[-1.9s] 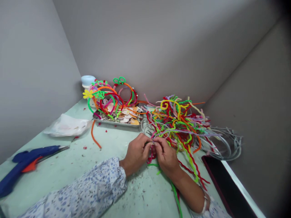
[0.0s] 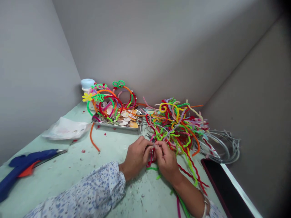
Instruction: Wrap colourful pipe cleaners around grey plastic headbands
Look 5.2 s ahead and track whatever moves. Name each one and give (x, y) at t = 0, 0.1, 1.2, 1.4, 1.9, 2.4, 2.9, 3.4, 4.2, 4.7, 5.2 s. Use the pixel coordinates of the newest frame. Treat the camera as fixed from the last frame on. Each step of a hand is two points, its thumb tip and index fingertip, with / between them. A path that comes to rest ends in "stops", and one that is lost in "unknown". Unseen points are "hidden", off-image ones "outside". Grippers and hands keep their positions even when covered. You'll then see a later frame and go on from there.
lavender pipe cleaner: (169, 133) (169, 131) (170, 126) (169, 126) (160, 129) (152, 135) (149, 151) (151, 156) (170, 161) (172, 164) (171, 170)
grey plastic headband: (155, 143) (154, 142) (162, 139) (163, 140) (163, 139) (161, 132) (157, 128) (156, 128) (163, 134) (164, 136) (165, 137)
left hand: (151, 146)/(153, 147) (151, 146)/(153, 147) (149, 144)/(153, 144) (149, 144)/(153, 144) (147, 143)/(152, 143) (145, 140)/(149, 138) (142, 137)/(145, 136) (141, 137)/(144, 136) (148, 144)/(151, 143) (150, 146)/(153, 145) (150, 147)/(154, 146)
right hand: (156, 146)/(154, 146) (156, 146)/(153, 147) (154, 147)/(153, 148) (154, 147)/(153, 147) (154, 149)/(151, 149) (154, 149)/(152, 145) (154, 162)/(148, 153) (158, 159)/(150, 152) (152, 150)/(152, 145) (156, 151)/(153, 147) (159, 151)/(153, 148)

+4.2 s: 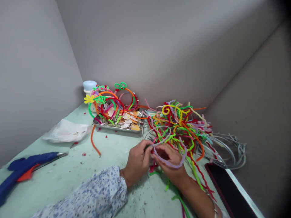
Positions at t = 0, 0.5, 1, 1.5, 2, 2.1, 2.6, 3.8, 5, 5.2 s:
lavender pipe cleaner: (174, 166) (176, 169) (175, 176) (175, 174) (174, 166) (174, 165) (172, 163) (185, 150) stops
grey plastic headband: (166, 138) (167, 140) (168, 141) (164, 142) (159, 141) (158, 141) (158, 142) stops
left hand: (151, 148)/(154, 147) (152, 149)/(155, 149) (153, 151)/(157, 150) (153, 153)/(159, 151) (153, 153)/(158, 154) (153, 153)/(158, 154) (153, 149)/(157, 149) stops
right hand: (154, 155)/(154, 149) (159, 155)/(156, 152) (163, 156)/(156, 152) (165, 156)/(157, 151) (162, 154)/(157, 151) (162, 153)/(157, 151) (161, 152)/(158, 151) (162, 154)/(157, 149) (160, 151)/(157, 147) (160, 151)/(157, 147)

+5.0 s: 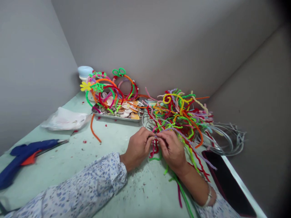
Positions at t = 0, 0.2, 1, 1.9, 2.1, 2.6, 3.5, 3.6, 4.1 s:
lavender pipe cleaner: (184, 138) (184, 137) (184, 134) (185, 137) (188, 136) (188, 130) (169, 118) (167, 118) (165, 118)
grey plastic headband: (157, 133) (157, 132) (157, 132) (159, 132) (159, 132) (160, 132) (164, 128) (164, 128) (162, 123)
left hand: (154, 137)/(156, 137) (154, 137)/(156, 137) (153, 137)/(155, 138) (153, 138)/(158, 132) (153, 139)/(159, 135) (155, 139)/(159, 137) (151, 136)/(154, 134) (151, 135)/(154, 131) (149, 133)/(151, 131)

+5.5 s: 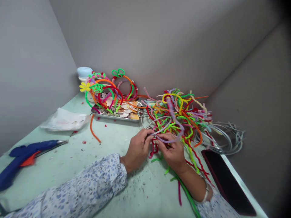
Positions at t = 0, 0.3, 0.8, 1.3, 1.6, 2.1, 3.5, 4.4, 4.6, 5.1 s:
lavender pipe cleaner: (181, 130) (180, 127) (172, 128) (172, 129) (166, 130) (170, 127) (160, 125) (157, 126) stops
grey plastic headband: (165, 127) (166, 128) (164, 129) (163, 132) (160, 134) stops
left hand: (152, 136)/(155, 134) (152, 137)/(156, 135) (152, 137)/(155, 136) (153, 139)/(156, 138) (153, 140)/(156, 138) (155, 141)/(157, 141) (156, 142)/(157, 142) (154, 139)/(155, 138) stops

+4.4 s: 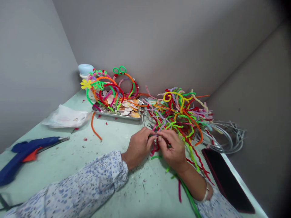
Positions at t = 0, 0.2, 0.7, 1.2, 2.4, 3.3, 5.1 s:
lavender pipe cleaner: (158, 124) (158, 123) (158, 123) (157, 123) (155, 123) (156, 124) (160, 145)
grey plastic headband: (159, 131) (160, 131) (160, 131) (160, 130) (160, 131) (165, 127) (172, 130)
right hand: (162, 139)/(157, 134) (162, 139)/(156, 134) (160, 137)/(156, 134) (161, 136)/(158, 133) (161, 137)/(159, 135) (159, 137)/(158, 135) (168, 139)/(160, 137)

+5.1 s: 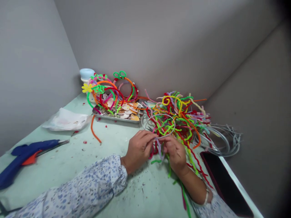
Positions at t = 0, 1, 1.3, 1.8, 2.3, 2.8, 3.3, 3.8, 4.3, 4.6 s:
lavender pipe cleaner: (159, 148) (158, 151) (158, 151) (157, 147) (156, 147) (158, 145) (160, 146) (160, 147) (164, 146) (165, 146)
grey plastic headband: (170, 133) (168, 132) (167, 133) (166, 131) (164, 133) (162, 133) (159, 135) stops
left hand: (154, 140)/(159, 137) (153, 139)/(158, 137) (153, 139)/(157, 137) (151, 137)/(155, 134) (153, 139)/(157, 136) (154, 140)/(158, 138) (155, 141)/(158, 140) (155, 142)/(157, 142) (155, 143)/(157, 144) (156, 144)/(158, 144)
right hand: (166, 142)/(159, 140) (157, 141)/(156, 144) (157, 141)/(157, 144) (158, 144)/(154, 140) (160, 142)/(158, 139) (161, 141)/(157, 138) (161, 141)/(158, 140) (161, 141)/(158, 140) (159, 140)/(158, 142) (160, 139)/(160, 144)

